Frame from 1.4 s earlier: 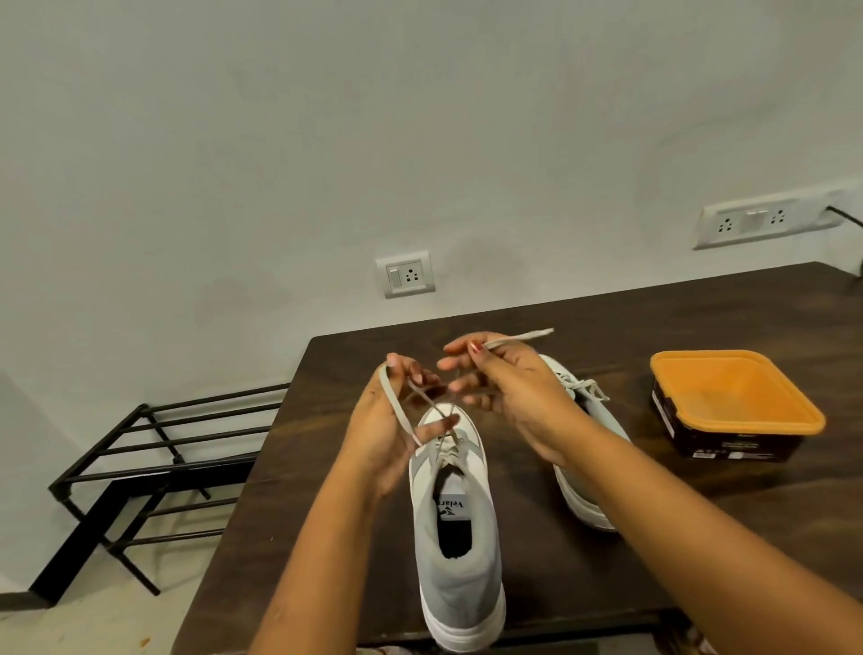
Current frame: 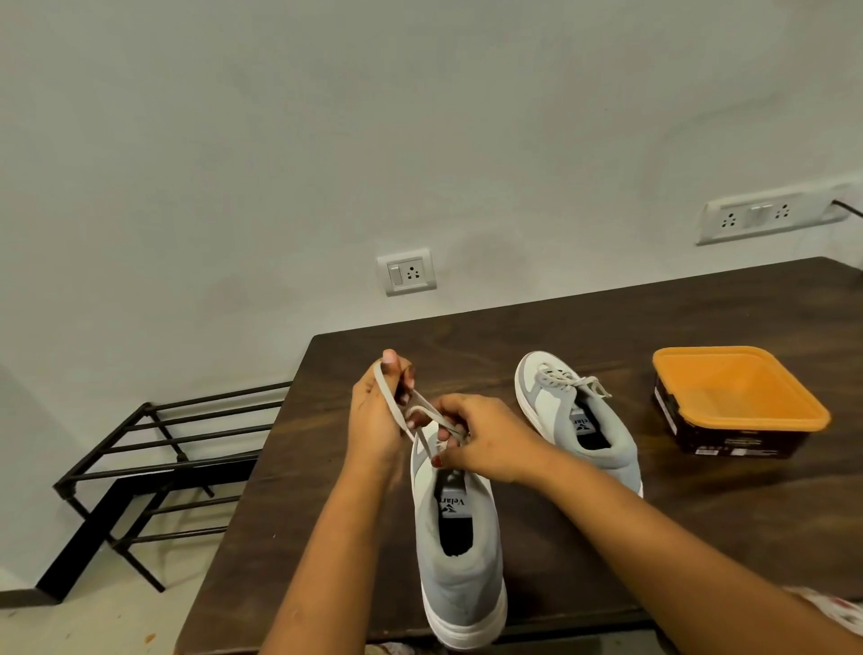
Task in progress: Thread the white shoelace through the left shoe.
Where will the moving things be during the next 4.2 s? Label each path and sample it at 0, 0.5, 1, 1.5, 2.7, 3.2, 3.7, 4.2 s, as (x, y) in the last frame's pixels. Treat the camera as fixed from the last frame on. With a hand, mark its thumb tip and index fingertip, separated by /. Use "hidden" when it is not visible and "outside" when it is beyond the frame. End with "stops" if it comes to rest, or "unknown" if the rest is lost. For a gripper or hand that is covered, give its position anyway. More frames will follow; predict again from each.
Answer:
white shoelace: (423, 416) (442, 408) (454, 441) (448, 453) (446, 451) (447, 432) stops
left hand: (391, 343)/(414, 384) (375, 360)/(403, 391) (363, 497)/(370, 479) (434, 455)/(440, 455) (423, 401)/(436, 422) (439, 421)/(451, 418) (444, 421)/(444, 420) (438, 423)/(441, 424)
right hand: (432, 459)/(426, 433) (476, 410)/(453, 401) (546, 425)/(514, 411) (466, 440)/(457, 447) (461, 409)/(450, 428) (462, 418)/(440, 415) (456, 423)/(435, 425) (452, 416)/(448, 419)

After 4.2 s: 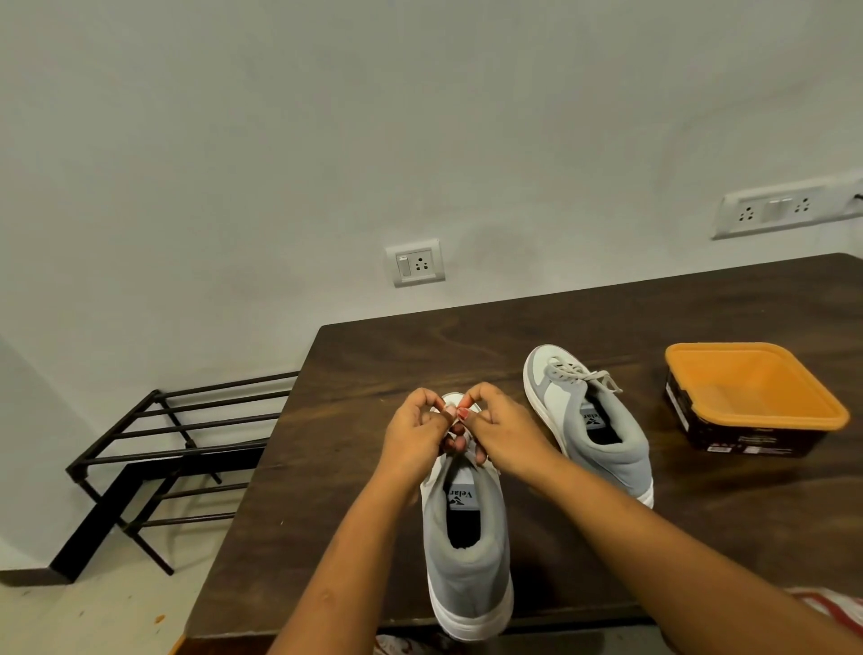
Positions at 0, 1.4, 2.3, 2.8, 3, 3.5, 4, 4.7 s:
white shoelace: (454, 421) (453, 431) (454, 434) (460, 437) (462, 439) (464, 437) (492, 437) (492, 437)
white and grey sneaker: (465, 516) (465, 516) (465, 516) (465, 516) (465, 516) (465, 516) (478, 511) (495, 486)
white and grey sneaker: (593, 423) (593, 423) (593, 423) (593, 423) (593, 423) (593, 423) (590, 435) (561, 451)
left hand: (447, 414)/(450, 415) (438, 422)/(439, 423) (432, 422)/(432, 417) (407, 425)/(413, 422) (402, 437)/(409, 429) (408, 413)/(413, 416) (445, 416)/(447, 399) (521, 488)/(513, 440)
right hand: (461, 407)/(457, 410) (448, 437)/(449, 420) (467, 404)/(464, 406) (505, 413)/(500, 418) (516, 417)/(510, 420) (496, 411)/(496, 417) (546, 394)/(536, 366) (551, 487)/(547, 464)

